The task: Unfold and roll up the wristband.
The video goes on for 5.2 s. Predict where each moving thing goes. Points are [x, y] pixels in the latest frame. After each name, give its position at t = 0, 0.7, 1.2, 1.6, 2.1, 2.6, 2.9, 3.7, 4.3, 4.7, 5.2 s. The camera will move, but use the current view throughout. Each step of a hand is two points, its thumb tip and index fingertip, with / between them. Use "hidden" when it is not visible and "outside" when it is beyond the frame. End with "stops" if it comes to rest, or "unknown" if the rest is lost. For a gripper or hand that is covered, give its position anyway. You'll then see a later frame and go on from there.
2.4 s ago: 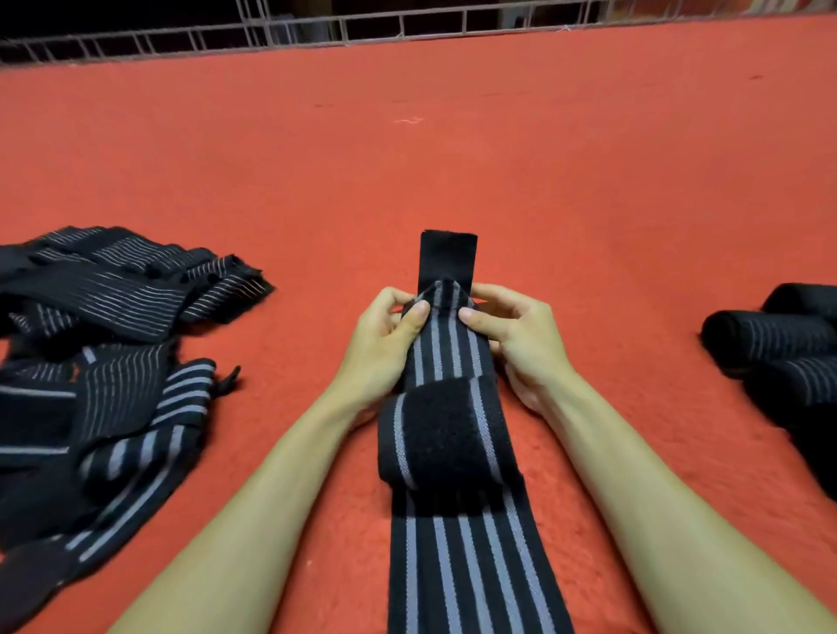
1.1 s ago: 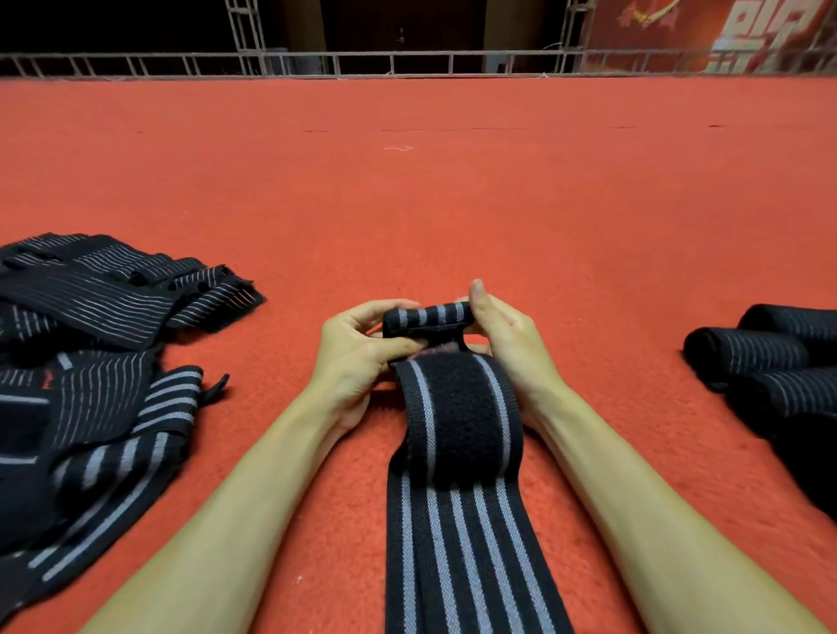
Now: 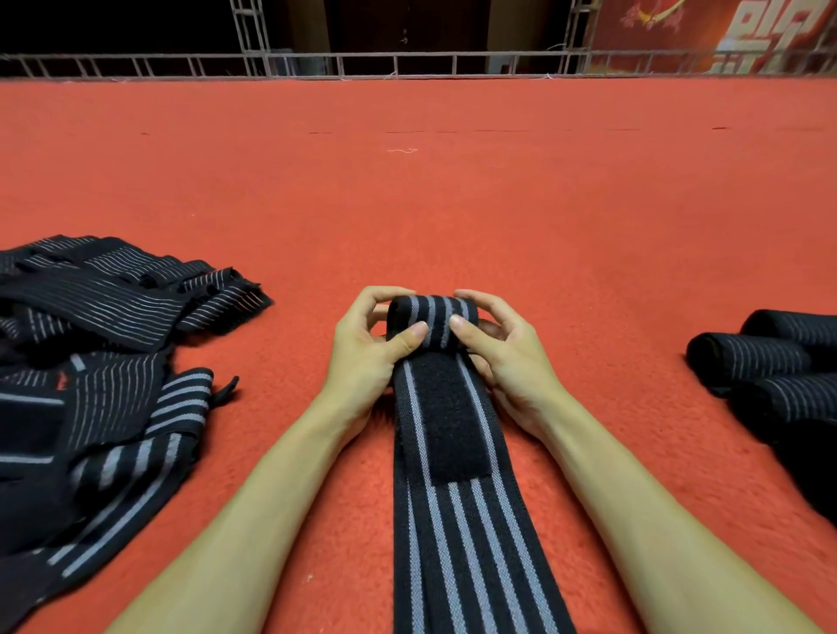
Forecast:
pair of black grey-striped wristbands: [447, 412] [460, 414] [458, 414] [450, 403] [449, 400] [454, 399] [457, 390] [446, 364] [445, 339] [449, 331] [448, 332]
left hand: [427, 327]/[415, 299] [437, 296]/[437, 297] [454, 317]/[445, 319] [444, 331]/[427, 287] [450, 349]/[436, 301] [444, 320]/[437, 302] [447, 329]/[427, 293] [447, 310]/[426, 287] [451, 334]/[425, 285] [458, 363]/[444, 298] [442, 331]/[430, 285]
right hand: [445, 321]/[448, 297] [466, 310]/[474, 300] [482, 312]/[476, 287] [483, 278]/[457, 305] [468, 296]/[463, 304] [482, 316]/[484, 277] [479, 286]/[468, 293] [450, 308]/[452, 278] [486, 278]/[448, 295] [467, 300]/[443, 318] [469, 340]/[464, 294]

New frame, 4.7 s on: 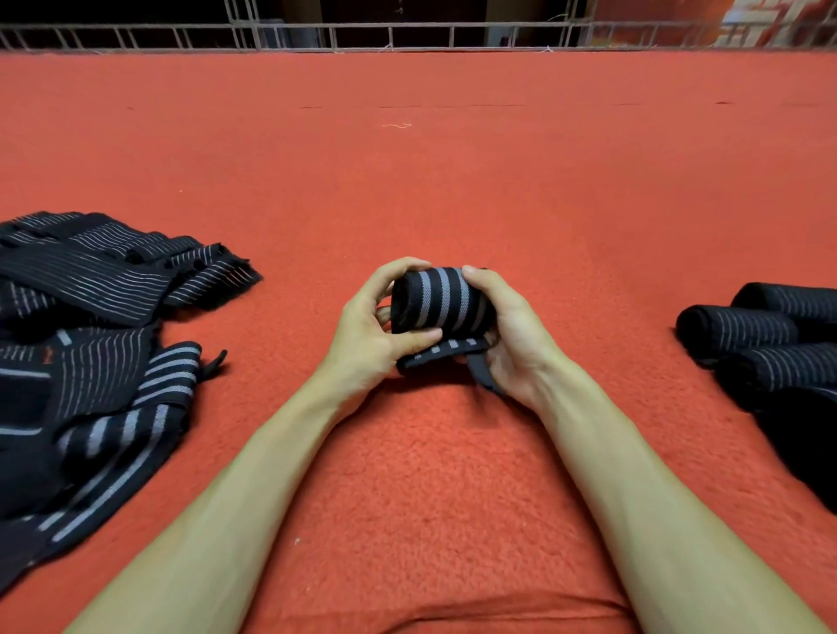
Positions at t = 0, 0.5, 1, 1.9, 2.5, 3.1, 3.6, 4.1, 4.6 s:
pair of black grey-striped wristbands: [441, 307] [440, 308] [501, 292] [659, 293] [679, 281] stops
black grey-striped wristband: [22, 401] [22, 401] [22, 401] [22, 401] [22, 401] [22, 401] [22, 401] [44, 387] [332, 361]
black pinstriped elastic wrap: [102, 370] [102, 370] [102, 370] [102, 370] [102, 370] [102, 370] [102, 370] [72, 364] [103, 379]
left hand: [446, 335]/[432, 269] [429, 302]/[418, 257] [511, 299]/[489, 259] [697, 281]/[669, 259] [529, 293]/[531, 281] [52, 367]/[78, 344] [53, 400]/[106, 408] [34, 410]/[55, 403] [198, 413]/[223, 337]
right hand: [456, 272]/[432, 290] [458, 313]/[453, 266] [560, 303]/[544, 236] [806, 257]/[768, 231] [652, 267]/[634, 248] [203, 368]/[229, 335] [159, 383]/[178, 368] [179, 345]/[218, 352] [480, 311]/[507, 324]

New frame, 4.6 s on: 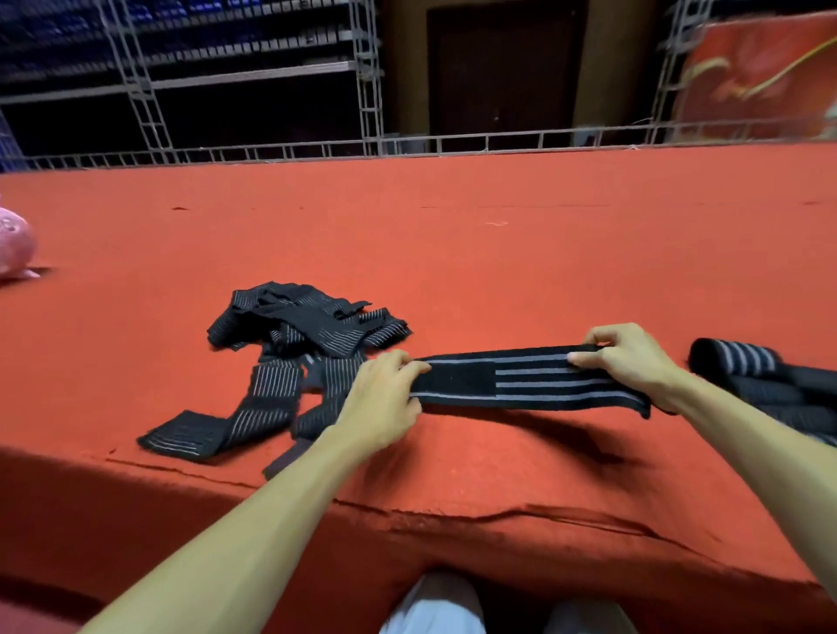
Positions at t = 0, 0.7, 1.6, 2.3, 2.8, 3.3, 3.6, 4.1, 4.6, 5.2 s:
black grey-striped wristband: [477, 380] [540, 421] [623, 453] [616, 408] [608, 429] [610, 446] stops
black grey-striped wristband: [354, 425] [354, 425] [354, 425] [354, 425] [354, 425] [354, 425] [354, 425] [343, 422] [352, 401] [334, 455]
black pinstriped elastic wrap: [336, 386] [336, 386] [336, 386] [336, 386] [336, 386] [336, 386] [348, 371] [340, 375] [329, 382] [334, 401]
left hand: [411, 397]/[423, 361] [446, 393]/[440, 387] [586, 328]/[567, 318] [600, 397]/[597, 389] [585, 405]/[570, 381] [474, 430]/[484, 417] [347, 400]/[355, 386] [320, 399]/[321, 402] [293, 395]/[293, 388] [292, 438]/[311, 430]
right hand: [565, 359]/[581, 367] [597, 413]/[603, 410] [616, 304]/[616, 304] [624, 286]/[622, 285] [612, 362]/[604, 351] [567, 393]/[553, 385] [444, 410]/[441, 409] [357, 392]/[377, 403] [369, 381]/[369, 380] [325, 435]/[338, 430]

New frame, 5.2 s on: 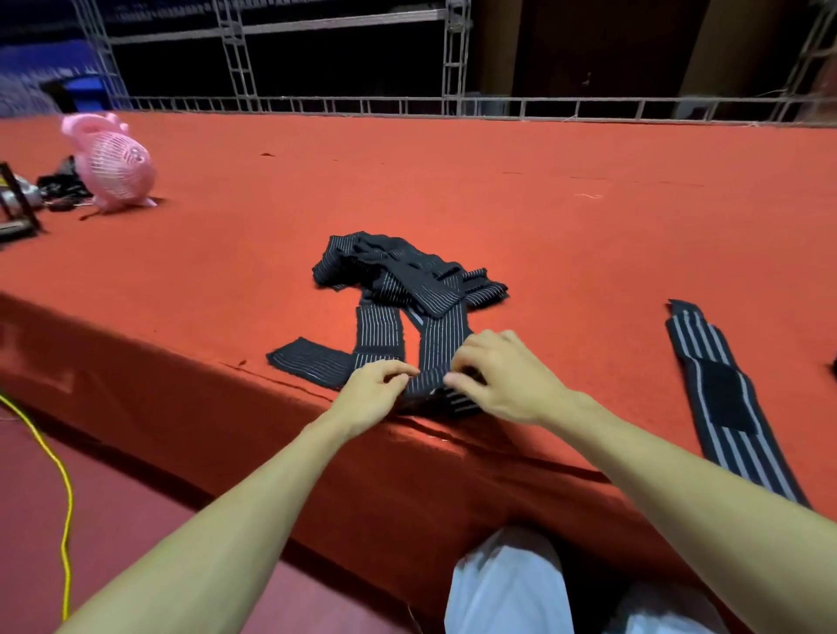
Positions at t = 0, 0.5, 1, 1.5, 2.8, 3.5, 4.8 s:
black grey-striped wristband: [458, 396] [471, 390] [595, 372] [758, 365] [684, 396] [658, 358] [625, 401]
black pinstriped elastic wrap: [438, 350] [432, 347] [480, 343] [564, 437] [550, 440] [460, 362] [460, 362]
left hand: [405, 376]/[421, 372] [399, 365]/[397, 364] [487, 388]/[491, 324] [766, 373]/[754, 353] [593, 439]/[588, 422] [592, 313]/[597, 327] [636, 378]/[646, 386]
right hand: [446, 377]/[456, 375] [467, 396]/[458, 393] [616, 339]/[630, 354] outside [762, 337]/[745, 318] [723, 257]/[730, 228] [664, 346]/[665, 333]

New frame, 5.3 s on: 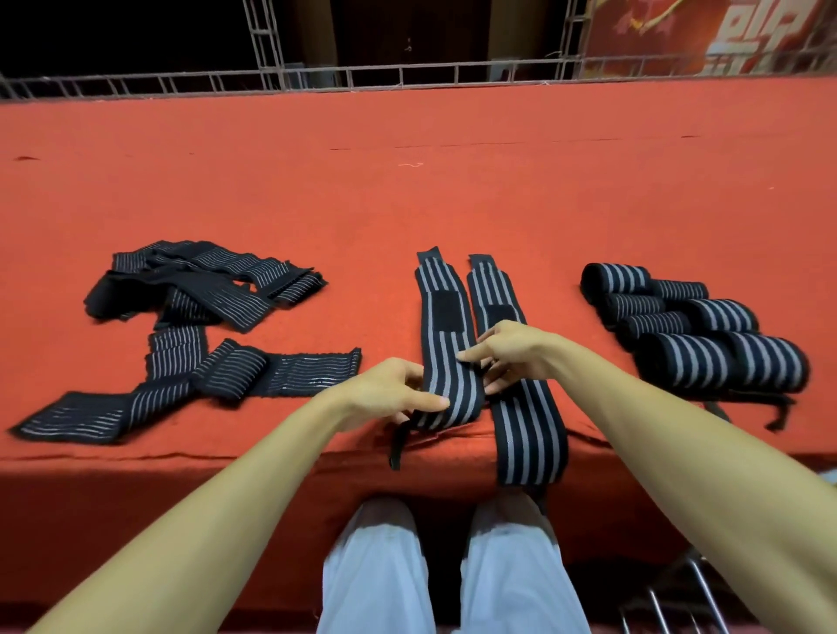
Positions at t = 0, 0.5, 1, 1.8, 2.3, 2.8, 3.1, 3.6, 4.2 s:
black grey-striped wristband: [521, 386] [521, 386] [521, 386] [507, 366] [500, 342] [488, 305] [455, 332] [464, 345] [457, 341]
black grey-striped wristband: [447, 346] [445, 357] [439, 365] [439, 365] [439, 365] [439, 365] [439, 365] [432, 375] [430, 364]
left hand: [449, 401]/[442, 397] [447, 427]/[413, 437] [455, 352]/[450, 367] [429, 287]/[434, 288] [457, 286]/[451, 276] [471, 242]/[480, 236] [437, 282]/[441, 281] [419, 272]/[416, 271] [416, 270]/[420, 274]
right hand: [458, 361]/[466, 363] [484, 390]/[489, 393] [526, 342]/[523, 347] [495, 272]/[505, 266] [495, 251]/[494, 254] [483, 187]/[481, 188] [454, 234]/[455, 233] [443, 265]/[444, 264] [443, 263]/[445, 266]

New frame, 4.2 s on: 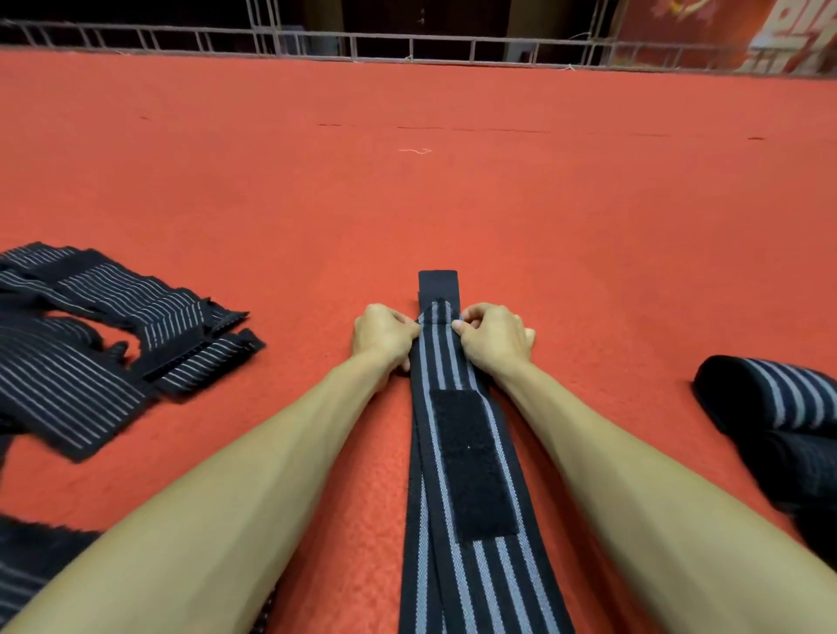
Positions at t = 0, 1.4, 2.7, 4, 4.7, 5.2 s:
black grey-striped wristband: [473, 464] hidden outside outside outside outside
black grey-striped wristband: [425, 484] hidden [492, 578] [487, 565] [486, 538] [497, 535]

